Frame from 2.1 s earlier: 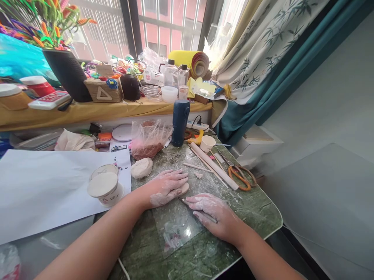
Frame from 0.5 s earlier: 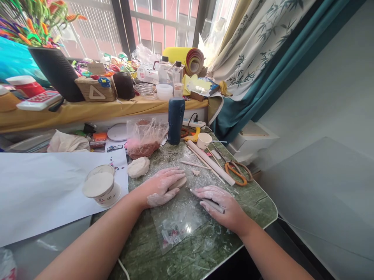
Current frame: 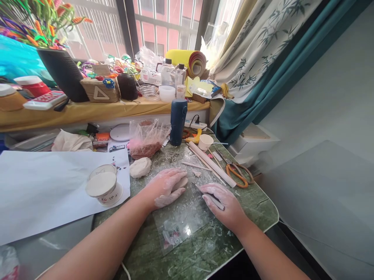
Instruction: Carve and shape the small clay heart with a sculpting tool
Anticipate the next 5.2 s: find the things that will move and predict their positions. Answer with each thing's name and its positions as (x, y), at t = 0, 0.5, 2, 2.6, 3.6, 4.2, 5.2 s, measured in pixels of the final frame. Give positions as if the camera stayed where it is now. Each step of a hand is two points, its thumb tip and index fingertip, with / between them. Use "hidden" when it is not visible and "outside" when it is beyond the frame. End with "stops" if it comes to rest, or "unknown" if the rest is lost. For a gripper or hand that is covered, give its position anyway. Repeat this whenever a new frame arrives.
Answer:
metal sculpting tool: (210, 198) (207, 204) (207, 191) (208, 189) (206, 186) (199, 172) (200, 174)
left hand: (184, 189)/(189, 176) (186, 187)/(190, 177) (185, 180)/(188, 176) stops
right hand: (206, 198)/(200, 191) (202, 206)/(196, 200) (199, 193)/(198, 189) (201, 192)/(200, 190) (198, 186)/(197, 185) (194, 173)/(194, 170) (195, 173)/(195, 173)

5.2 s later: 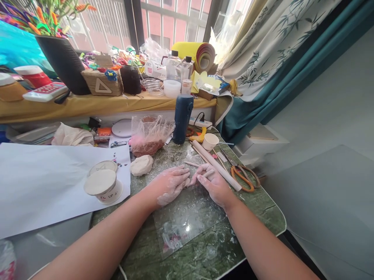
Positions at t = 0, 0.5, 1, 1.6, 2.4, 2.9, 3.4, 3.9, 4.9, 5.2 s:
metal sculpting tool: (204, 176) (205, 175) (204, 176) (204, 175) (205, 175) (208, 170) stops
left hand: (186, 184)/(192, 179) (186, 184)/(192, 179) (186, 184)/(192, 180) (186, 184)/(193, 180) (186, 184)/(193, 180) (188, 186)/(194, 177) (184, 190)/(186, 169) (186, 194)/(193, 180) (188, 200)/(188, 170) (191, 204)/(187, 169)
right hand: (198, 175)/(198, 174) (200, 174)/(200, 173) (199, 174)/(199, 173) (198, 174)/(198, 174) (199, 174)/(199, 173) (213, 165)/(213, 165) (215, 163)/(214, 162) stops

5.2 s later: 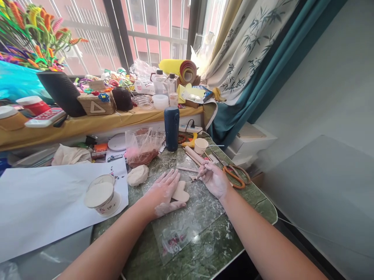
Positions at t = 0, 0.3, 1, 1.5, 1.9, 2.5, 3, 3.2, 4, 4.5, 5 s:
small clay heart: (181, 192) (179, 192) (181, 193) (182, 196) (181, 197) (183, 196) (181, 194) (181, 194) (170, 180) (173, 189) (173, 190)
metal sculpting tool: (200, 175) (201, 176) (200, 176) (187, 189) (185, 189) (188, 176) (188, 176) (188, 176) (207, 172) (204, 174) (202, 175)
left hand: (187, 207)/(182, 175) (182, 210)/(177, 172) (186, 207)/(183, 174) (189, 204)/(189, 181) (189, 205)/(189, 182) (190, 207)/(188, 177) (185, 211)/(183, 184) (186, 210)/(183, 185) (167, 172)/(172, 171) (179, 199)/(176, 172) (177, 199)/(179, 176)
right hand: (205, 166)/(204, 164) (205, 166)/(204, 164) (204, 168)/(203, 172) (180, 189)/(181, 195) (177, 190)/(177, 193) (185, 178)/(185, 182) (189, 175)/(186, 179) (189, 174)/(186, 179) (212, 165)/(208, 169) (208, 166)/(204, 171) (207, 167)/(204, 172)

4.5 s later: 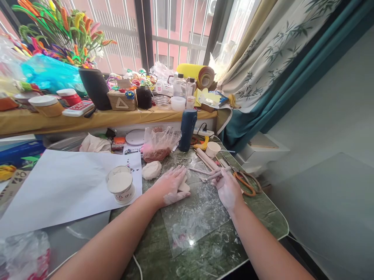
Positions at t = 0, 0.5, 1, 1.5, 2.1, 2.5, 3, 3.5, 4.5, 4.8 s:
round clay disc: (120, 182) (120, 182) (120, 182) (120, 182) (120, 182) (120, 182) (115, 183) (151, 175) (127, 177) (127, 187)
white printed paper cup: (123, 194) (123, 194) (123, 194) (123, 194) (123, 194) (123, 194) (121, 194) (163, 187) (132, 189) (129, 197)
left hand: (190, 197)/(188, 170) (187, 196)/(190, 175) (190, 204)/(189, 176) (189, 200)/(190, 179) (171, 194)/(168, 194) (105, 203)/(106, 214) (126, 188)/(116, 168) (157, 182)/(152, 165) (139, 182)/(132, 166) (134, 193)/(132, 175)
right hand: (221, 168)/(216, 172) (220, 169)/(216, 173) (220, 168)/(216, 172) (220, 168)/(216, 172) (222, 169)/(217, 172) (213, 178)/(211, 171) (208, 184)/(207, 173) (210, 180)/(207, 173) stops

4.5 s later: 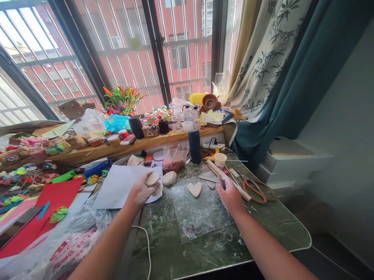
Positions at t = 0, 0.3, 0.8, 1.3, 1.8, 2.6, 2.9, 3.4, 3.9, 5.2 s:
small clay heart: (195, 189) (195, 189) (195, 189) (195, 189) (196, 188) (195, 195) (201, 203) (202, 202) (194, 193) (193, 193)
round clay disc: (153, 179) (153, 185) (143, 175) (201, 207) (204, 206) (204, 206) (204, 206) (204, 207) (197, 197) (196, 198)
left hand: (161, 184)/(157, 173) (157, 191)/(156, 179) (145, 170)/(149, 171) (202, 206)/(201, 195) (201, 196)/(200, 181) (202, 197)/(201, 191) (205, 224)/(209, 198) (202, 213)/(206, 197) (200, 205)/(201, 186) (195, 194)/(196, 179)

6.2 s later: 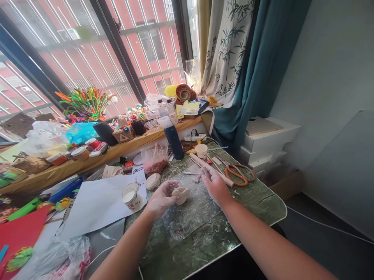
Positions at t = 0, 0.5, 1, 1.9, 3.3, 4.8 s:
small clay heart: (181, 194) (172, 182) (170, 186) hidden (178, 199) (179, 198)
metal sculpting tool: (196, 177) (182, 181) (185, 181) (192, 182) (191, 189) (188, 191)
round clay disc: (181, 200) (172, 188) (170, 189) hidden hidden hidden
left hand: (182, 197)/(179, 184) (170, 184)/(173, 180) (173, 188)/(173, 185) (184, 205)/(181, 184) (179, 204)/(179, 183) (177, 208)/(181, 198)

